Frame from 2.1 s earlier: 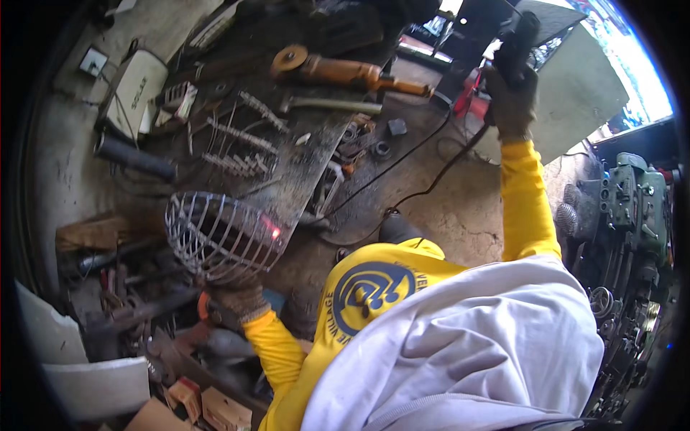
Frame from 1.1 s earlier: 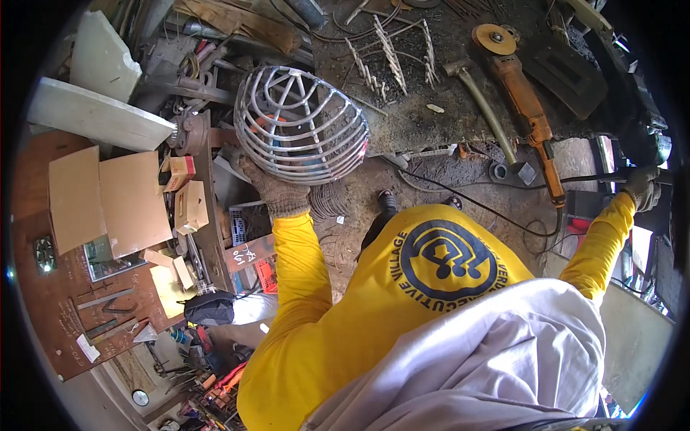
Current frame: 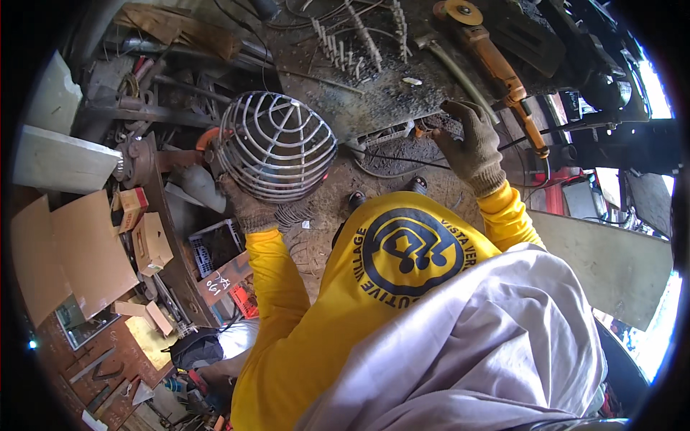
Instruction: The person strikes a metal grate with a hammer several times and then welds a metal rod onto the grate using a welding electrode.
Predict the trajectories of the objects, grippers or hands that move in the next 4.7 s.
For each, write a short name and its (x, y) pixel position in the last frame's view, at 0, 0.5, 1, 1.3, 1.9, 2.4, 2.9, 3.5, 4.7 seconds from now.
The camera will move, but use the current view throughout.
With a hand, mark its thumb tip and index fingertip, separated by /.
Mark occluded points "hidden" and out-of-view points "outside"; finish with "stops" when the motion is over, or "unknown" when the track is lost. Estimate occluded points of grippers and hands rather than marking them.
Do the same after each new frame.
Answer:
dome-shaped metal wire grate: (277, 147) (288, 159) (278, 158) (271, 153) (299, 158) (319, 153) (314, 155) (303, 166) (305, 170)
left hand: (221, 174)/(242, 148) (243, 168)/(258, 152) (234, 178)/(244, 162) (242, 176)/(242, 171) (274, 178)/(266, 178) (283, 155)/(279, 151) (275, 148)/(274, 143) (265, 166)/(263, 174) (273, 175)/(268, 181)
right hand: (440, 132)/(449, 105) (332, 82)/(338, 64) (370, 100)/(380, 83) (394, 116)/(405, 101) (389, 126)/(397, 107) (387, 127)/(393, 109) (433, 64)/(438, 52) outside (374, 6)/(372, 3)

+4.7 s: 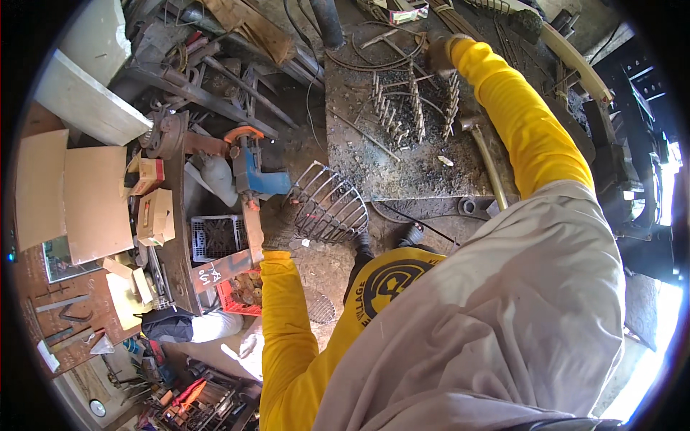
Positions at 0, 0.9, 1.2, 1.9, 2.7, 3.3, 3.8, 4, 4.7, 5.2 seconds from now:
dome-shaped metal wire grate: (327, 204) (328, 202) (327, 204) (328, 201) (327, 203) (336, 195) (332, 198) (330, 198) (329, 202) (345, 196)
chipping hammer with silver handle: (379, 38) (379, 38) (379, 38) (379, 38) (425, 34) (464, 35) (477, 40) (492, 64) (505, 29) (411, 152)
left hand: (296, 200)/(290, 202) (299, 197)/(290, 198) (299, 198)/(290, 197) (297, 200)/(287, 203) (298, 197)/(292, 200) (305, 189)/(296, 194) (301, 191)/(292, 196) (298, 190)/(290, 196) (300, 199)/(289, 204) (310, 181)/(308, 183)
right hand: (440, 65)/(438, 60) (415, 10)/(411, 11) (404, 4)/(398, 3) (440, 20)/(440, 16) (436, 43)/(439, 41) (497, 42)/(498, 39) (497, 43)/(492, 36) (491, 35)/(494, 33) (530, 31)/(535, 42) (430, 187)/(428, 177)

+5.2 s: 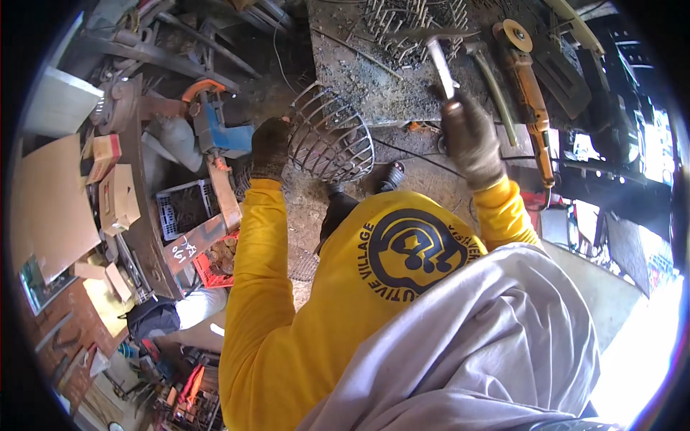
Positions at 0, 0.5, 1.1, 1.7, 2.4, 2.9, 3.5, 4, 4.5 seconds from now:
dome-shaped metal wire grate: (329, 134) (340, 136) (336, 138) (346, 137) stops
chipping hammer with silver handle: (437, 57) (378, 110) (372, 130) (401, 128) (374, 127) (376, 134) (359, 116) (362, 113) (361, 108)
left hand: (288, 121)/(284, 125) (312, 127)/(305, 119) (305, 121)/(304, 116) (311, 130)/(303, 127) (304, 131)/(299, 130) (311, 136)/(301, 130) (306, 127)/(300, 132) stops
right hand: (446, 104)/(439, 95) (396, 161)/(402, 136) (389, 170)/(396, 143) (399, 173)/(409, 149) (390, 169)/(398, 146) (385, 163)/(392, 137) (388, 157)/(392, 132) (373, 148)/(380, 126) (371, 146)/(379, 122)

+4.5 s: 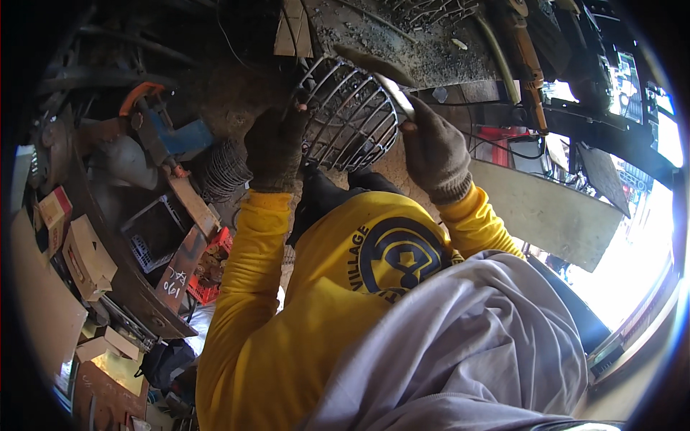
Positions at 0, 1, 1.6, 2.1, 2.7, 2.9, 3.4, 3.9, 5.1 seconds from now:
dome-shaped metal wire grate: (345, 114) (341, 116) (347, 117) (352, 116) (348, 116) (349, 116) (345, 117) (330, 107) (331, 105)
chipping hammer with silver handle: (386, 82) (397, 92) (378, 78) (466, 108) (419, 115) (436, 129) (447, 120) (445, 120) (430, 128)
left hand: (303, 111)/(290, 114) (296, 113)/(287, 119) (305, 119)/(307, 110) (310, 110)/(301, 112) (305, 109)/(295, 110) (307, 108)/(299, 112) (300, 109)/(289, 112) (276, 97)/(275, 98) (279, 101)/(270, 100)
right hand: (399, 124)/(404, 96) (411, 131)/(412, 107) (403, 126)/(407, 103) (450, 150)/(460, 126) (431, 157)/(437, 135) (435, 161)/(446, 136) (441, 158)/(448, 135) (442, 154)/(451, 127) (432, 159)/(445, 133)

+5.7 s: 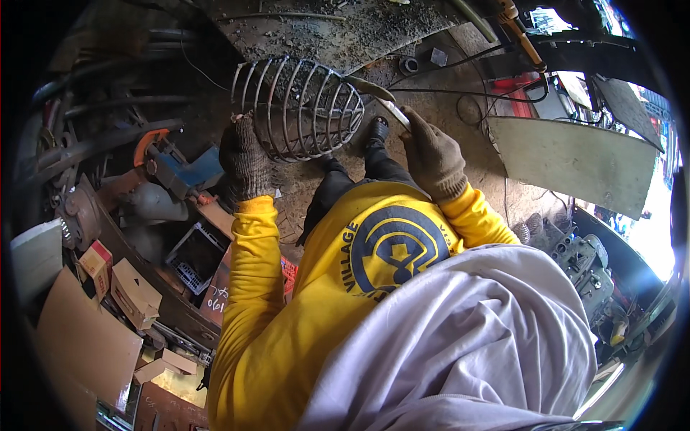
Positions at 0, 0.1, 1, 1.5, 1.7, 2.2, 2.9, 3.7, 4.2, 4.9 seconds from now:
dome-shaped metal wire grate: (299, 108) (299, 106) (283, 108) (284, 108) (284, 108) (283, 108) (282, 109) (280, 110) (287, 121) (276, 119)
chipping hammer with silver handle: (383, 100) (407, 116) (394, 103) (392, 103) (377, 101) (373, 98) (381, 106) (412, 86) (433, 82) (427, 87)
left hand: (241, 115)/(246, 115) (240, 116)/(245, 115) (216, 124)/(229, 115) (216, 123)/(234, 114) (219, 121)/(232, 116) (218, 120)/(234, 115) (217, 125)/(227, 117) (216, 124)/(223, 117) (219, 142)/(239, 117) (205, 147)/(243, 111)
right hand: (408, 139)/(408, 112) (410, 142)/(411, 113) (403, 135)/(403, 104) (403, 136)/(409, 103) (399, 134)/(400, 106) (395, 132)/(395, 101) (401, 138)/(404, 111) (422, 125)/(424, 103) (426, 128)/(425, 111) (425, 132)/(420, 110)

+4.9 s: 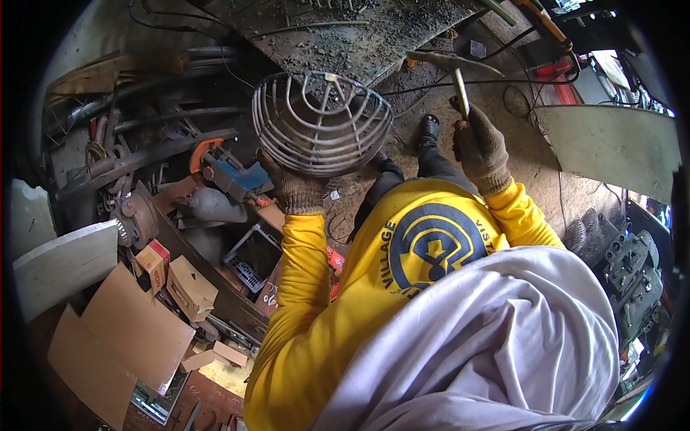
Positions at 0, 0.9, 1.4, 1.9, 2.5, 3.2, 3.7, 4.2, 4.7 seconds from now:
dome-shaped metal wire grate: (321, 123) (335, 119) (336, 119) (337, 118) (337, 119) (336, 120) (335, 119) stops
chipping hammer with silver handle: (458, 80) (388, 92) (392, 90) (401, 87) (404, 92) (413, 96) (408, 98) (417, 95) (429, 104)
left hand: (257, 152)/(290, 118) (277, 149)/(301, 122) unknown
right hand: (463, 125)/(455, 103) (418, 122)/(413, 89) (422, 122)/(414, 91) (422, 119)/(418, 87) (433, 123)/(430, 96) (439, 129)/(436, 102) (433, 129)/(431, 101) (441, 130)/(441, 106) (436, 131)/(437, 103)

